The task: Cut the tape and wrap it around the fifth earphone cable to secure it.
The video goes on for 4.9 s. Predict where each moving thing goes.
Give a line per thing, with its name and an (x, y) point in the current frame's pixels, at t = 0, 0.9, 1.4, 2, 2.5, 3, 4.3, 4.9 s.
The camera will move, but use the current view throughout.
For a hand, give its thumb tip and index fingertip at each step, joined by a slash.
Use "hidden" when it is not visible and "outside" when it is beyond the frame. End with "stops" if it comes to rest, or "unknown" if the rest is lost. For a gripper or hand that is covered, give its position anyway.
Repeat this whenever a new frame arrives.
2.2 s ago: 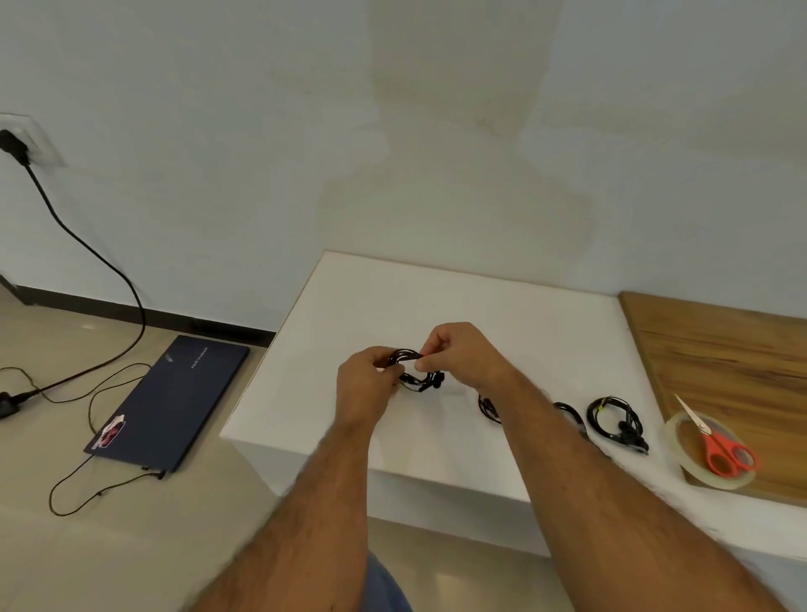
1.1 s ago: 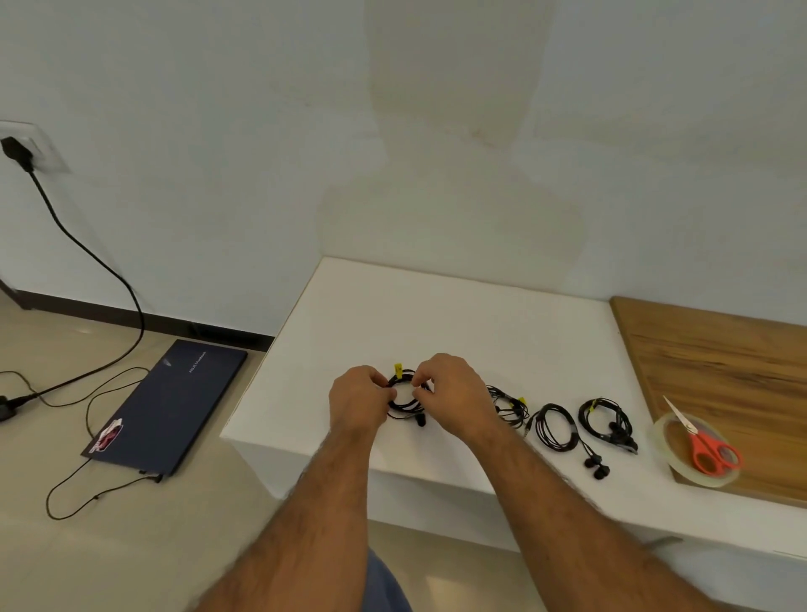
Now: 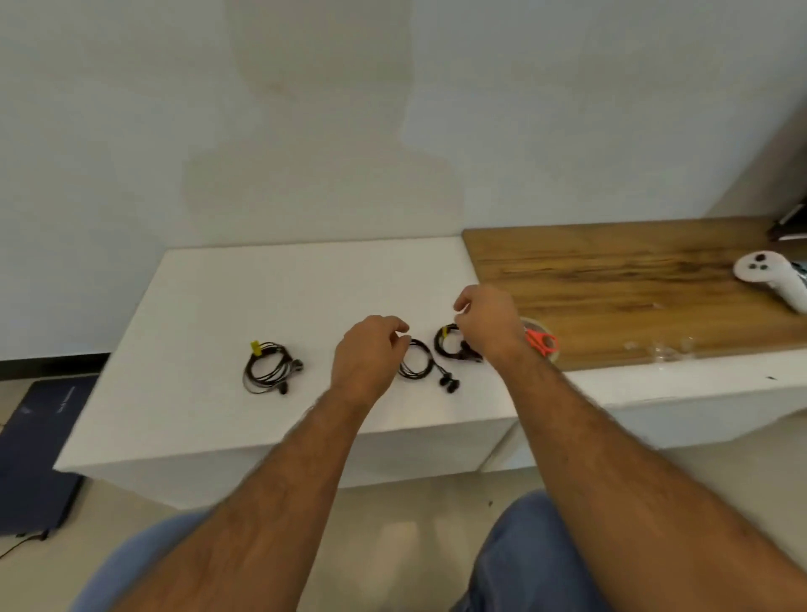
orange-handled scissors: (540, 341) (525, 339) (526, 339) (527, 335) (533, 321) (521, 381) (508, 373) (517, 320)
roll of clear tape: (540, 338) (540, 338) (526, 344) (522, 345) (523, 330) stops
left hand: (405, 333)/(404, 324) (504, 357)/(488, 336) (497, 346)/(493, 349) (506, 369)/(511, 374) (493, 333)/(496, 340) (491, 334)/(487, 343) (480, 333)/(485, 339) (480, 333)/(489, 337)
right hand: (469, 318)/(456, 311) (535, 342)/(535, 345) (531, 343)/(534, 343) (536, 338)/(543, 344) (531, 324)/(531, 324) (521, 369)/(509, 388) (504, 372)/(495, 377) (525, 318)/(525, 320)

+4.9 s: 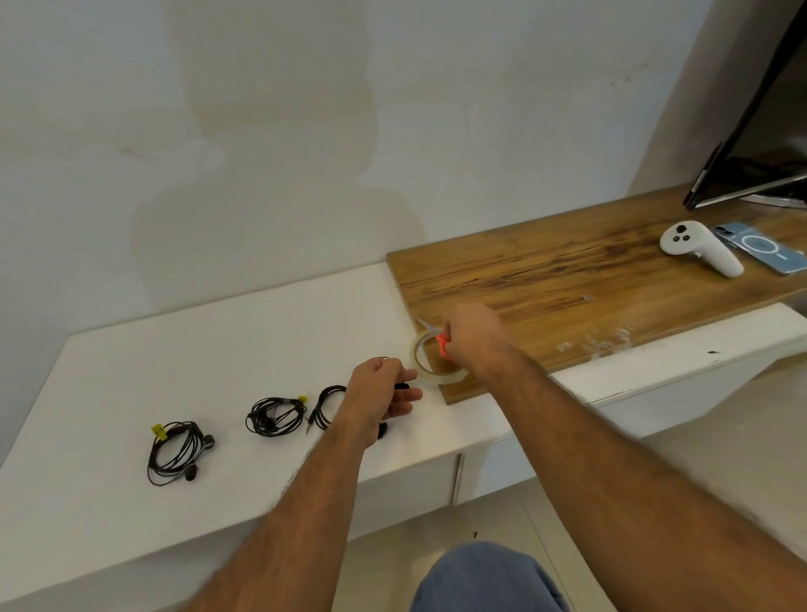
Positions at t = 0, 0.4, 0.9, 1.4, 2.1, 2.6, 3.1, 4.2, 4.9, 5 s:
coiled black earphones with yellow tag: (178, 452) (178, 452) (178, 452) (178, 452) (178, 451) (181, 457) (179, 461) (161, 461) (180, 453) (182, 450)
left hand: (395, 368)/(405, 371) (389, 371)/(396, 374) (282, 374)/(285, 380) (132, 431)/(141, 443) (176, 428)/(179, 412) (165, 432)/(174, 424) (160, 435)/(180, 436) (161, 403)/(168, 442) (172, 405)/(189, 430) (167, 405)/(183, 432)
right hand: (445, 340)/(447, 341) (442, 344)/(449, 350) (302, 369)/(304, 371) (165, 412)/(177, 416) (187, 428)/(187, 430) (201, 429)/(192, 434) (190, 426)/(186, 432) (181, 407)/(177, 416) (207, 404)/(205, 411) (209, 399)/(211, 403)

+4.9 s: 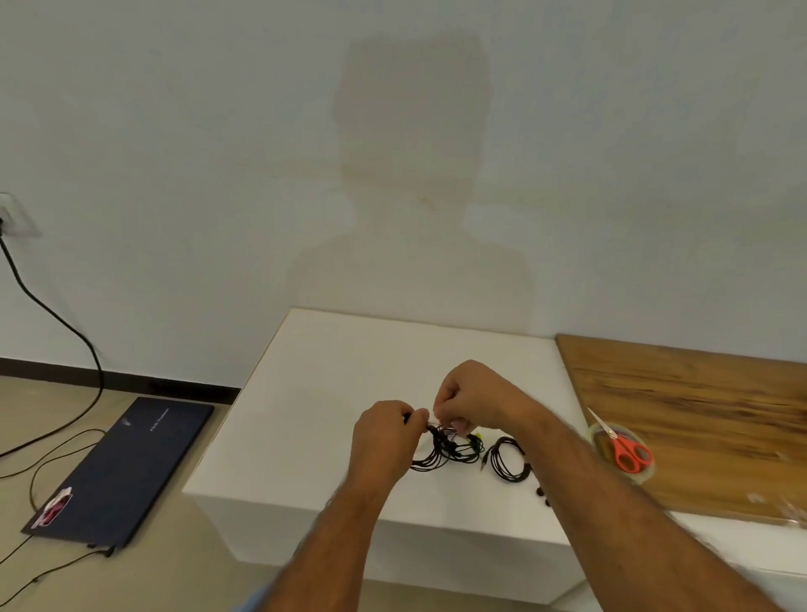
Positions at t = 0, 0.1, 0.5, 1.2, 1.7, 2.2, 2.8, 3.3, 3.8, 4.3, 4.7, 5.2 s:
coiled black earphones with yellow tag: (427, 447) (429, 445) (432, 440) (436, 442) (440, 441) (440, 438) (434, 435) (432, 435) (418, 426) (396, 431) (387, 441) (382, 446)
left hand: (420, 404)/(418, 428) (418, 402)/(416, 428) (415, 394)/(417, 420) (424, 393)/(422, 420) (441, 392)/(441, 415) (431, 388)/(431, 417) (426, 383)/(422, 411) (425, 385)/(421, 408) (406, 385)/(417, 403) (383, 421)/(381, 406) (363, 428)/(374, 420) (365, 427)/(364, 414)
right hand: (447, 414)/(444, 420) (452, 412)/(449, 415) (430, 431)/(437, 414) (442, 412)/(445, 419) (451, 416)/(449, 416) (438, 406)/(437, 411) (431, 411)/(436, 410) (429, 413)/(432, 412) (423, 407)/(428, 408) (404, 427)/(414, 431) (407, 442)/(405, 443) (395, 425)/(402, 433)

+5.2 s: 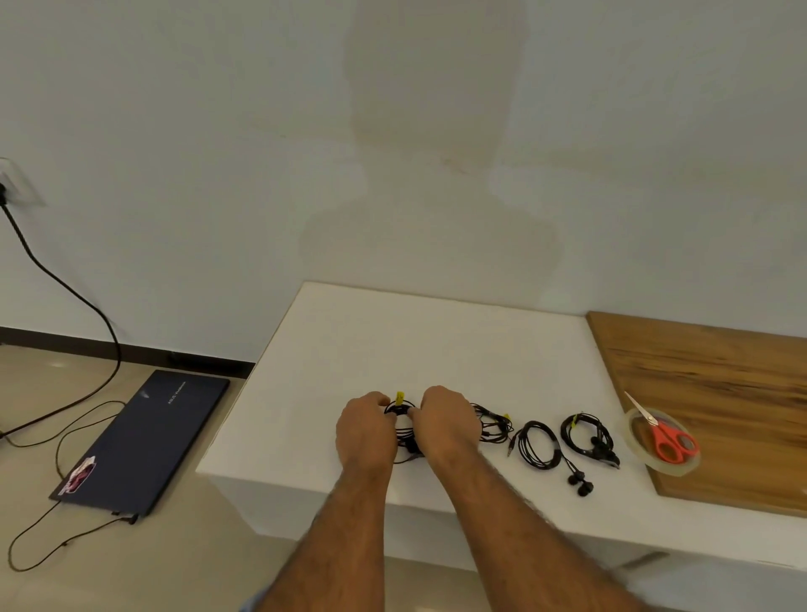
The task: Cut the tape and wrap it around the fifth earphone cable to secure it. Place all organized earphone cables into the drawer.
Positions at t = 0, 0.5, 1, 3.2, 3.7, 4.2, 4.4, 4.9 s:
white drawer: (416, 535) (416, 535) (416, 535) hidden hidden outside stops
left hand: (385, 408)/(383, 394) (387, 389)/(386, 378) (462, 455)/(458, 445) (492, 500)/(493, 495) outside outside outside (366, 403)/(361, 436)
right hand: (416, 406)/(424, 415) (461, 394)/(452, 395) (484, 462)/(484, 481) unknown

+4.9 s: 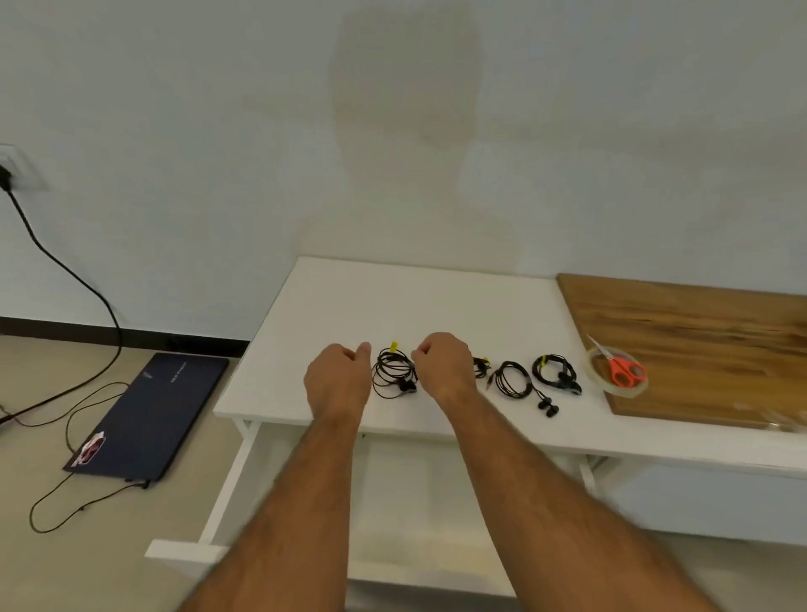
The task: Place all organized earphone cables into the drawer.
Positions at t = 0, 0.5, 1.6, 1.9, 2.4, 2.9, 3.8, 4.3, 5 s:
coiled black earphones with yellow tag: (393, 371) (391, 376) (388, 393) (394, 437) (409, 479) (406, 476) stops
bundled black earphones with yellow tag: (480, 367) (480, 367) (480, 367) (480, 367) (480, 367) (480, 367) (480, 367) (480, 367) (464, 379)
left hand: (361, 342)/(358, 372) (377, 380)/(368, 382) (375, 387)/(374, 388) (381, 430)/(374, 430) (395, 477)/(392, 478) (395, 474)/(394, 475) (398, 477)/(384, 480) (471, 434)/(473, 444) (467, 367)/(468, 362)
right hand: (416, 352)/(417, 364) (418, 367)/(413, 360) (400, 393)/(400, 390) (409, 433)/(411, 431) (424, 482)/(423, 479) (417, 476)/(417, 481) (439, 499)/(450, 505) (480, 448)/(478, 452) (523, 370)/(512, 364)

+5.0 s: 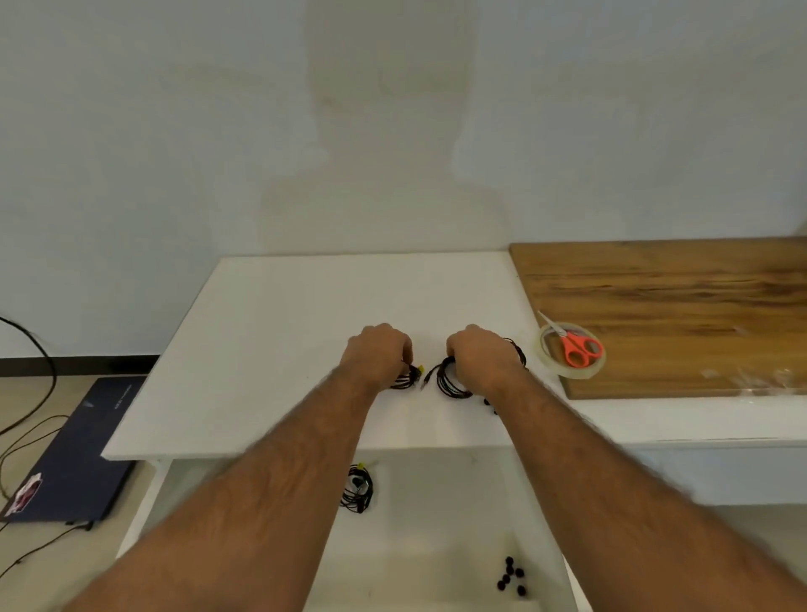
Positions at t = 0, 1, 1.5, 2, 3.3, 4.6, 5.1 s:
bundled black earphones with yellow tag: (406, 376) (395, 524) (414, 508) (420, 505) (412, 517) (412, 517) hidden
coiled black earphones with dangling earbuds: (451, 377) (452, 524) (462, 523) (457, 510) (455, 516) stops
coiled black earphones with yellow band: (518, 352) (518, 352) (518, 352) (518, 352) (464, 396) (315, 581) (315, 581)
white drawer: (372, 574) (372, 574) (372, 574) (372, 574) (372, 574) (372, 574) (341, 594)
left hand: (404, 364)/(406, 358) (391, 496)/(396, 492) (414, 493)/(416, 487) (420, 487)/(415, 469) (357, 390)/(361, 378) (281, 557)/(290, 543) (335, 487)/(328, 442)
right hand: (467, 360)/(457, 354) (461, 496)/(445, 492) (466, 506)/(458, 504) (472, 499)/(470, 491) (466, 385)/(463, 383) (281, 577)/(307, 575) outside/(330, 524)

